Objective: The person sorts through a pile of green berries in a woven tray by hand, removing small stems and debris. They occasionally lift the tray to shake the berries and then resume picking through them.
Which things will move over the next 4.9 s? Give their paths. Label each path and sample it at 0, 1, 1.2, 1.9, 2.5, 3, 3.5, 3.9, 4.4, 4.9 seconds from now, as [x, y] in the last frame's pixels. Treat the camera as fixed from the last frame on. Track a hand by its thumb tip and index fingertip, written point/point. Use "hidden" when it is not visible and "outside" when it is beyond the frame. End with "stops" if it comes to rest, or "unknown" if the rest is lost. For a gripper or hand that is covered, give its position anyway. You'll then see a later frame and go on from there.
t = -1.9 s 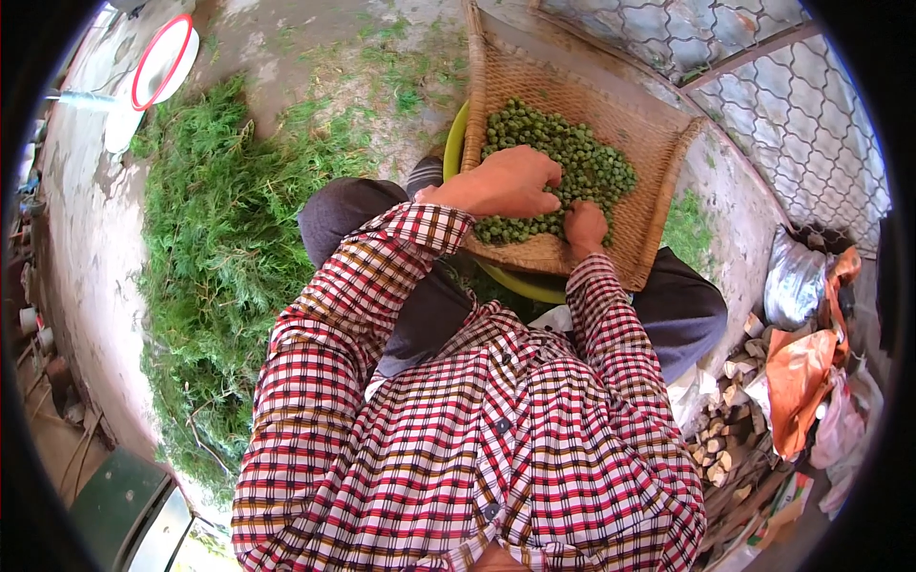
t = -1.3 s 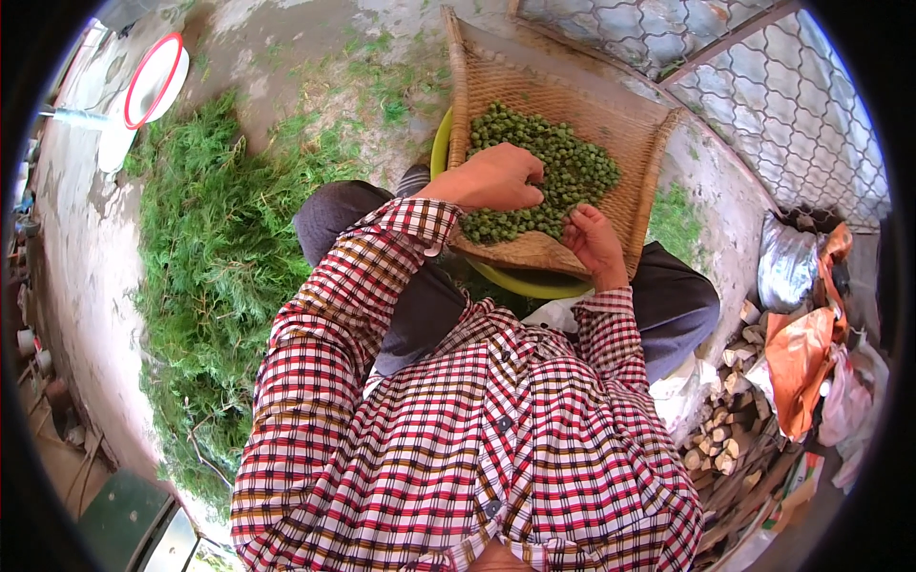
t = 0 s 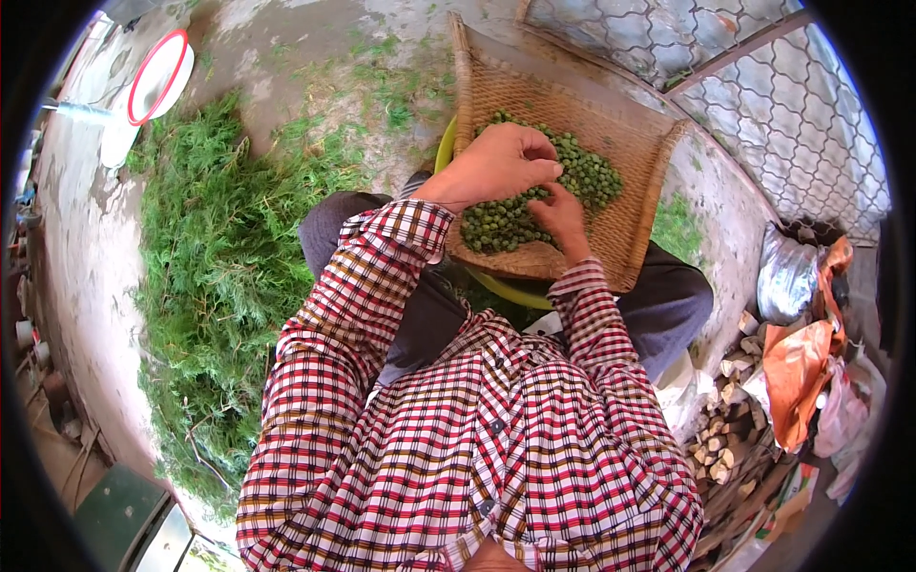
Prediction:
left hand: [557, 169]/[552, 161] [559, 159]/[555, 156] [557, 161]/[552, 156] [548, 202]/[546, 181] [542, 197]/[542, 191] [533, 171]/[523, 167] [538, 132]/[530, 132] [546, 135]/[539, 135] stops
right hand: [526, 206]/[538, 189] [538, 222]/[542, 214] [529, 223]/[531, 211] [570, 195]/[568, 197] [580, 178]/[576, 177] [528, 280]/[529, 271] [547, 204]/[554, 198] [556, 206]/[559, 212] [529, 195]/[531, 187] [518, 198]/[520, 197]

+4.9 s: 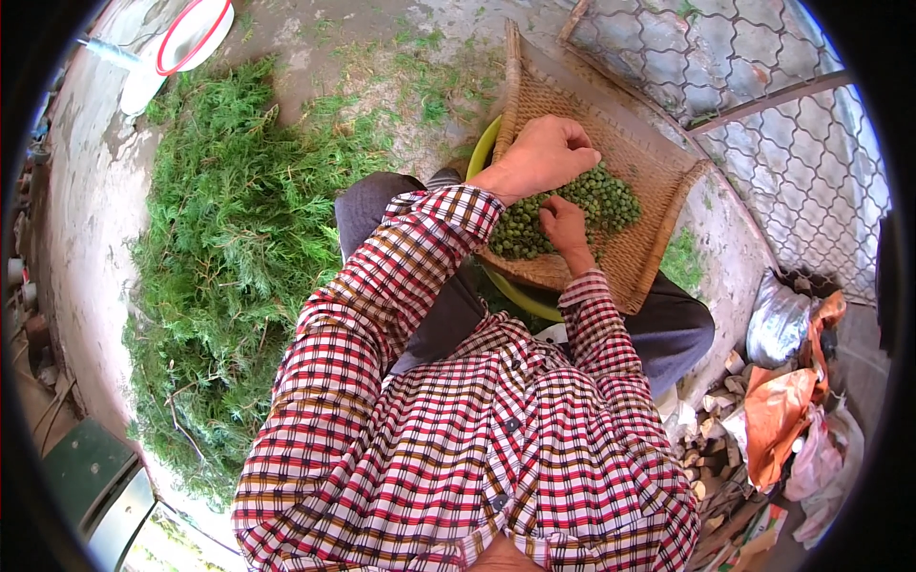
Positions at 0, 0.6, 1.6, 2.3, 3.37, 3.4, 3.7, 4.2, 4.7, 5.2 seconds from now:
left hand: [594, 156]/[584, 154] [595, 160]/[583, 159] [592, 165]/[582, 163] [572, 189]/[565, 184] [557, 188]/[557, 180] [557, 187]/[555, 178] [576, 177]/[568, 171] [578, 176]/[569, 171] [583, 194]/[576, 193] [574, 190]/[572, 184]
right hand: [541, 210]/[543, 209] [526, 212]/[537, 211] [532, 208]/[538, 210] [576, 189]/[569, 197] [518, 309]/[516, 301] [517, 312]/[516, 304] [552, 246]/[557, 241] [554, 211]/[554, 210] [595, 192]/[592, 188] [555, 220]/[555, 214]

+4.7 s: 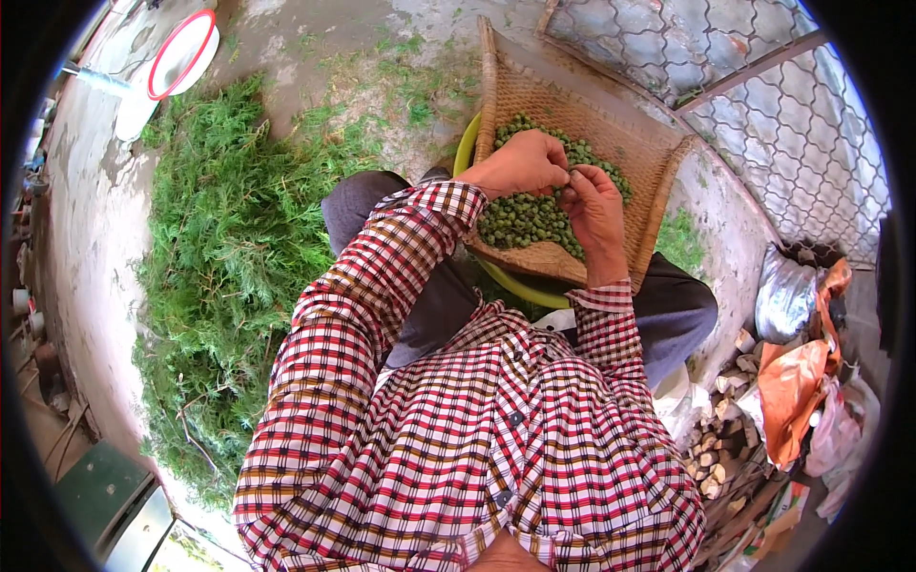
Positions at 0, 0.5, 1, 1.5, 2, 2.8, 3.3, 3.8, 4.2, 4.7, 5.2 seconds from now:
left hand: [567, 175]/[561, 176] [558, 173]/[556, 167] [565, 160]/[554, 149] [544, 146]/[534, 141] [533, 181]/[525, 175] [545, 223]/[541, 221] [526, 208]/[521, 203] [531, 212]/[523, 200] [528, 214]/[518, 204] [527, 223]/[517, 216] [523, 230]/[514, 218]
right hand: [579, 172]/[576, 169] [545, 206]/[544, 201] [493, 224]/[499, 223] [545, 210]/[543, 213] [554, 213]/[554, 216] [567, 216]/[568, 220] [550, 289]/[551, 287] [548, 296]/[553, 294] [548, 287]/[552, 285] [576, 306]/[579, 304] [569, 283]/[573, 281]

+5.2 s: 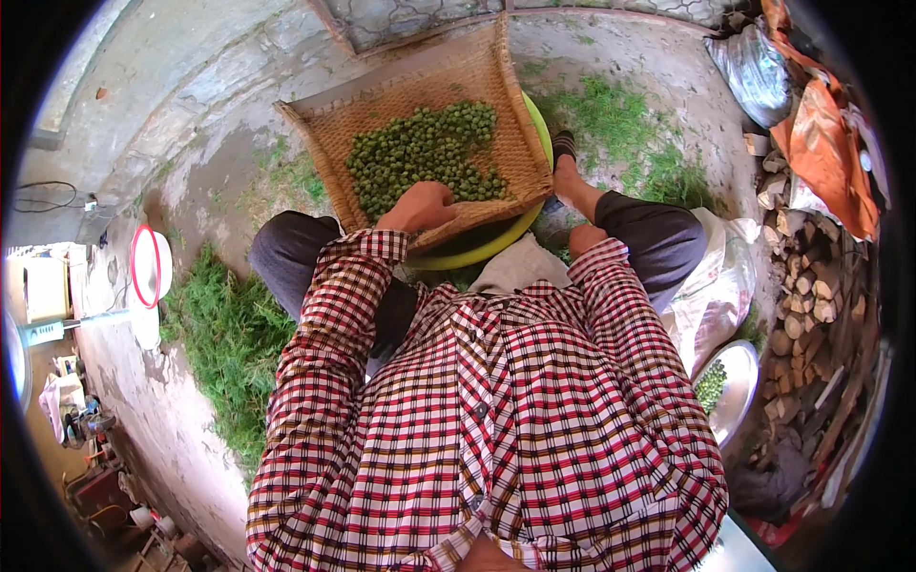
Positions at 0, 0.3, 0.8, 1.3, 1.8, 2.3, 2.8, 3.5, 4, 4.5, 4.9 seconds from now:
pile of green berries: [422, 156] [422, 156] [422, 156] [422, 156] [438, 171] [418, 170] [430, 173] stops
left hand: [453, 213]/[442, 208] [444, 217]/[436, 214] [437, 220]/[430, 217] [300, 97]/[317, 91] [307, 103]/[323, 96] [316, 100]/[333, 98] [330, 101]/[347, 99] [350, 99]/[368, 100] [351, 84]/[368, 86] [342, 91]/[359, 90] [350, 90]/[367, 91]
right hand: [550, 221]/[555, 216] [546, 216]/[552, 213] [559, 231]/[565, 227] [554, 148]/[568, 133] [497, 136]/[511, 105] [450, 204]/[437, 172] [505, 126]/[495, 95] [501, 121]/[502, 112] [623, 84]/[619, 90] [538, 147]/[547, 139] [520, 126]/[521, 120]

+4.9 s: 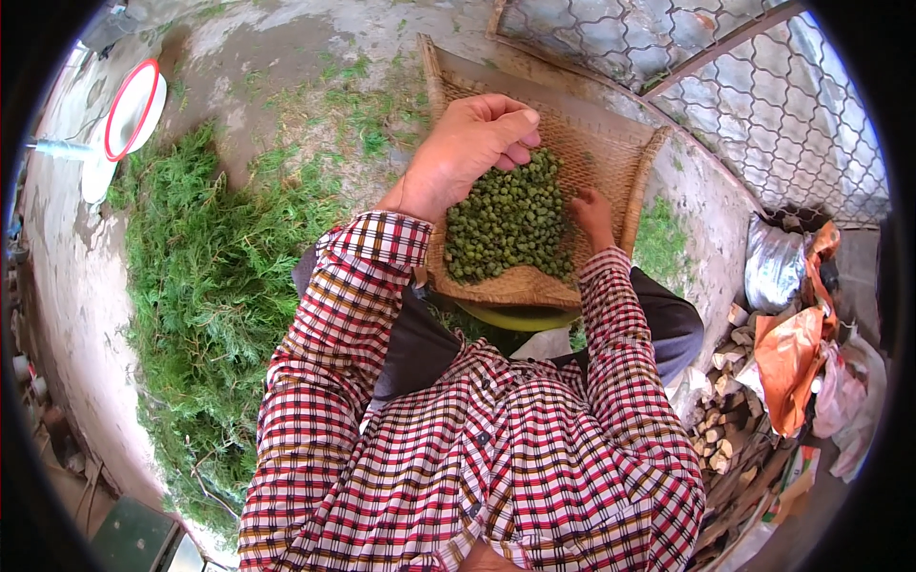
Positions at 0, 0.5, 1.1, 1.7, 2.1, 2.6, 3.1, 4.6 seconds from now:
left hand: [533, 115]/[536, 122] [535, 123]/[538, 130] [535, 119]/[539, 125] [543, 111]/[540, 118] [528, 100]/[525, 109] [548, 179]/[539, 168] [549, 195]/[546, 203] [473, 150]/[467, 147]
right hand: [574, 198]/[576, 191] [563, 220]/[574, 216] [584, 214]/[588, 217] [595, 207]/[594, 207] [532, 199]/[536, 191] [562, 198]/[558, 190] [551, 206]/[548, 209] [578, 260]/[581, 258]

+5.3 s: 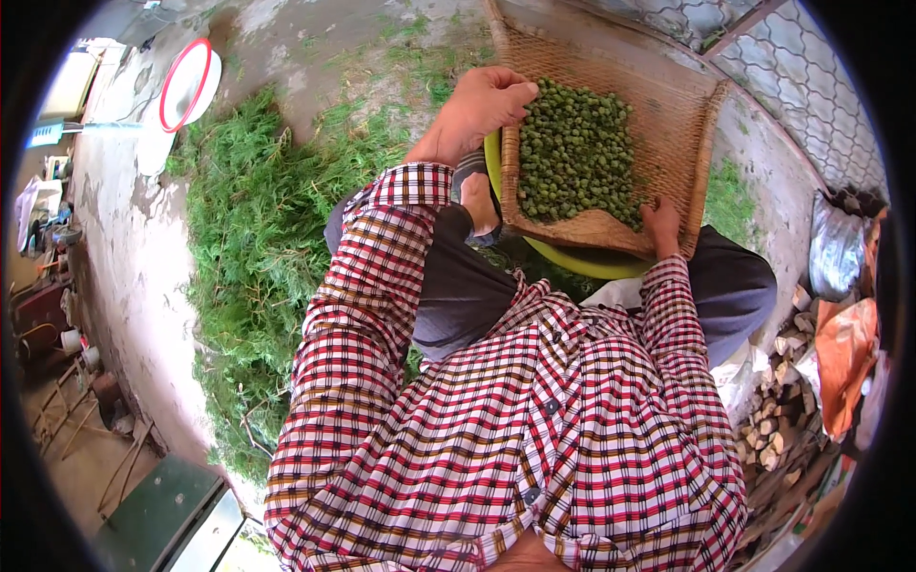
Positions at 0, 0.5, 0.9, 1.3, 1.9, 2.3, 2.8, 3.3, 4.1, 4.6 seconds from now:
left hand: [535, 89]/[531, 90] [529, 85]/[528, 88] [538, 88]/[535, 88] [544, 87]/[539, 86] [553, 87]/[549, 90] [558, 98]/[554, 100] [557, 97]/[553, 100] [567, 95]/[563, 99] [589, 117]/[586, 113] [620, 91]/[631, 94]
right hand: [644, 204]/[658, 197] [625, 206]/[645, 203] [612, 194]/[632, 190] [589, 176]/[613, 171] [642, 160]/[643, 162] [604, 193]/[621, 184] [551, 176]/[573, 158] [590, 128]/[591, 107] [649, 135]/[643, 133] [647, 91]/[638, 94]

